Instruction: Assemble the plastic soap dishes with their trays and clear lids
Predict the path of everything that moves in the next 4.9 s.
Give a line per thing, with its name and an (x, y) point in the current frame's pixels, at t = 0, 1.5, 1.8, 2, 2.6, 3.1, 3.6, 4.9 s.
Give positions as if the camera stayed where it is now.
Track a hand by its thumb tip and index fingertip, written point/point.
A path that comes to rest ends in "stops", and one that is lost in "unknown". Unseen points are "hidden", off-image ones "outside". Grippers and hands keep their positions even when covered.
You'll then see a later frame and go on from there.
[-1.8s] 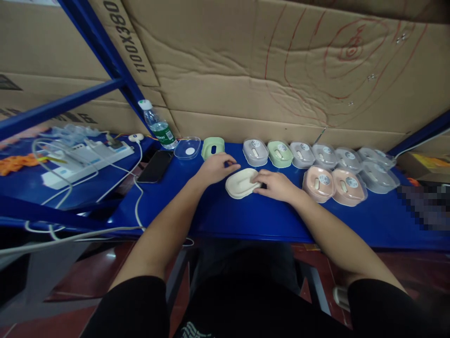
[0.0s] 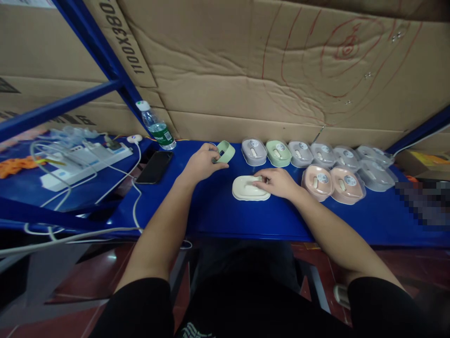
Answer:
green slotted soap dish body: (224, 153) (251, 170) (252, 178) (252, 182) (250, 184) (250, 184) (250, 187) (248, 183)
clear plastic lid: (205, 159) (205, 159) (205, 159) (205, 159) (205, 159) (213, 152) (247, 170) (248, 177)
left hand: (227, 166)/(218, 166) (236, 187)/(242, 179) (235, 187)/(245, 169) (235, 189)/(244, 171) (230, 174)/(227, 168) (220, 159)/(215, 160) (239, 157)/(232, 163) (243, 172)/(235, 176)
right hand: (253, 183)/(253, 178) (265, 159)/(271, 172) (261, 173)/(275, 184) (261, 180)/(275, 191) (256, 181)/(272, 191) (258, 175)/(271, 185) (253, 185)/(260, 147) (252, 194)/(250, 162)

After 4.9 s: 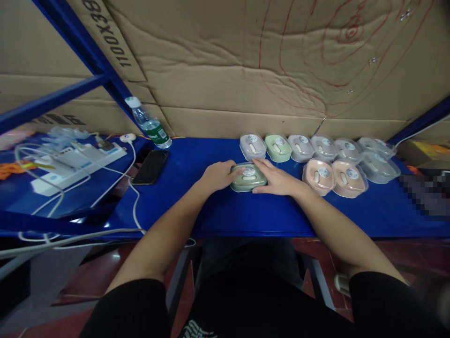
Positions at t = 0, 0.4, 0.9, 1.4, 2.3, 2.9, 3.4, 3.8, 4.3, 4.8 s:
green slotted soap dish body: (248, 179) (254, 179) (281, 174) (287, 174) (287, 171) (294, 175) stops
clear plastic lid: (247, 174) (255, 174) (284, 173) (290, 172) (288, 170) (294, 172) stops
lavender slotted soap dish body: (252, 147) (252, 147) (252, 147) (252, 147) (252, 147) (252, 147) (245, 152) (241, 156) (244, 157) (244, 159)
clear plastic lid: (252, 145) (252, 145) (252, 145) (252, 145) (252, 145) (252, 145) (245, 149) (241, 153) (243, 154) (250, 141)
left hand: (242, 168)/(234, 172) (247, 167)/(238, 178) (264, 192)/(266, 183) (246, 174)/(241, 169) (228, 165)/(230, 164) (233, 164)/(232, 162) (229, 154)/(226, 150) (232, 156)/(227, 148) (234, 165)/(228, 148) (233, 161)/(219, 136)
right hand: (253, 191)/(249, 158) (262, 169)/(253, 159) (273, 180)/(271, 169) (284, 178)/(282, 169) (286, 177)/(288, 169) (253, 179)/(249, 166) (244, 165)/(248, 151) (242, 169)/(248, 151) (245, 166)/(252, 149) (260, 150)/(262, 142)

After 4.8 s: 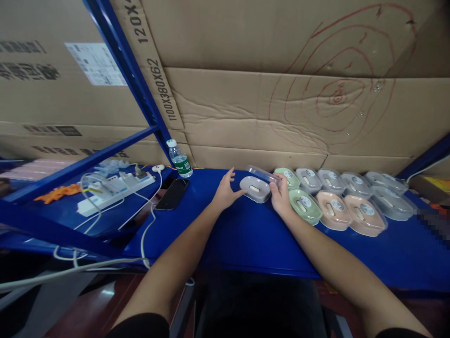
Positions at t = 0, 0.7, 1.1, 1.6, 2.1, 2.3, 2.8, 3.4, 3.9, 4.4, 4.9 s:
lavender slotted soap dish body: (255, 190) (254, 188) (258, 182) (247, 184) (259, 173) (264, 173) (259, 180) (262, 175) (263, 176) (255, 181) (246, 182)
clear plastic lid: (262, 175) (218, 178) (232, 194) (242, 199) stops
cream soap dish tray: (255, 190) (255, 189) (259, 183) (247, 185) (242, 176) (221, 167) (215, 174) (230, 176) (236, 199) (227, 181) (236, 177)
left hand: (246, 191)/(235, 169) (208, 178)/(208, 172) (223, 190)/(217, 196) (245, 194)/(237, 171) (238, 180)/(230, 167) (218, 170)/(214, 167) (213, 174)/(211, 173) (223, 171)/(222, 167) (232, 188)/(232, 180) (217, 173)/(215, 166) (227, 170)/(223, 166)
right hand: (271, 183)/(272, 175) (252, 201)/(257, 185) (256, 193)/(261, 184) (251, 197)/(254, 185) (266, 181)/(262, 177) (277, 177)/(267, 178) (278, 176)/(271, 185) (263, 183)/(268, 185) (264, 184)/(268, 185) (259, 193)/(258, 190) (251, 204)/(251, 181)

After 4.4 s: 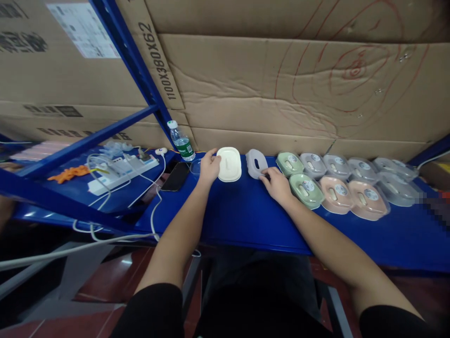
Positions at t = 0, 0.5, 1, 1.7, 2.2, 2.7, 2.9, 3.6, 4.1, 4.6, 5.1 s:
green slotted soap dish body: (307, 191) (307, 191) (307, 191) (307, 191) (307, 191) (307, 191) (308, 190) (258, 190) (248, 188) stops
clear plastic lid: (307, 188) (307, 188) (307, 188) (307, 188) (307, 188) (307, 188) (309, 187) (258, 188) (248, 185) (261, 168) (262, 164)
lavender slotted soap dish body: (257, 164) (246, 165) (236, 166) (231, 165) (237, 163) stops
clear plastic lid: (198, 167) (198, 167) (198, 167) (198, 167) (212, 164) (214, 163) stops
cream soap dish tray: (229, 164) (238, 161) (257, 165) (253, 168) (257, 164) stops
green soap dish with clear lid: (290, 164) (290, 164) (290, 164) (290, 164) (290, 164) (290, 164) (290, 162) (280, 165) stops
left hand: (218, 157)/(216, 150) (229, 153)/(225, 149) (233, 164)/(224, 159) (237, 169)/(225, 162) (228, 165)/(228, 168) (221, 167)/(225, 160) (232, 163)/(226, 158) (235, 172)/(227, 159) (231, 162)/(222, 152) (247, 170)/(248, 158) (250, 179)/(246, 171)
right hand: (261, 177)/(260, 175) (252, 188)/(253, 165) (260, 177)/(258, 169) (258, 181)/(256, 171) (256, 183)/(257, 175) (257, 185)/(258, 175) (265, 186)/(270, 171) (256, 202)/(250, 183) (253, 203)/(247, 182) (279, 165)/(272, 166) (285, 157)/(275, 160)

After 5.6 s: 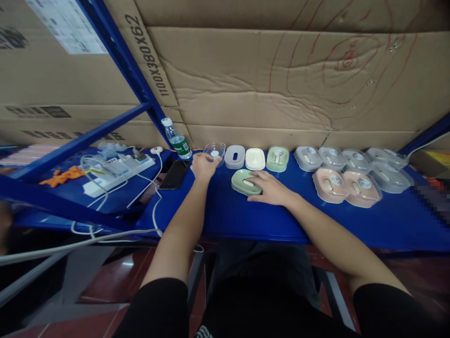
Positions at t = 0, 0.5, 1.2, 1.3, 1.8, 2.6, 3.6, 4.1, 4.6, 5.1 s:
cream soap dish tray: hidden hidden hidden hidden hidden hidden hidden (251, 173) (259, 189) (254, 180)
green slotted soap dish body: (247, 182) (247, 182) (246, 182) (246, 182) (247, 183) (248, 173) (251, 164) (259, 155) (253, 160) (250, 144)
left hand: (220, 159)/(213, 161) (223, 163)/(213, 161) (225, 163)/(207, 153) (225, 164)/(207, 153) (221, 163)/(206, 152) (225, 152)/(221, 149) (245, 166)/(244, 150) (251, 175)/(252, 156) (257, 188)/(257, 170) (248, 165)/(243, 156)
right hand: (247, 201)/(245, 180) (249, 198)/(244, 181) (248, 199)/(243, 183) (248, 199)/(243, 182) (248, 199)/(244, 182) (250, 185)/(252, 178) (257, 176)/(257, 169) (263, 172)/(264, 164) (256, 176)/(256, 165) (248, 189)/(245, 165)

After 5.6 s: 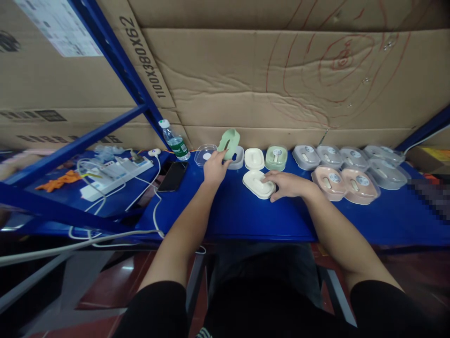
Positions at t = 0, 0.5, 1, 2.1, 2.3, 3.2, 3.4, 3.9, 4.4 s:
cream soap dish tray: (259, 184) (255, 184) (257, 158) stops
left hand: (231, 161)/(229, 152) (233, 165)/(235, 157) (234, 164)/(240, 156) (231, 163)/(232, 158) (228, 158)/(227, 156) (230, 155)/(227, 151) (229, 155)/(226, 151) (237, 165)/(223, 151) (232, 163)/(220, 151)
right hand: (271, 201)/(260, 184) (265, 199)/(264, 196) (263, 172)/(261, 172) (258, 171)/(257, 168) (258, 170)/(257, 168) (255, 175)/(255, 166) (253, 175)/(253, 168) stops

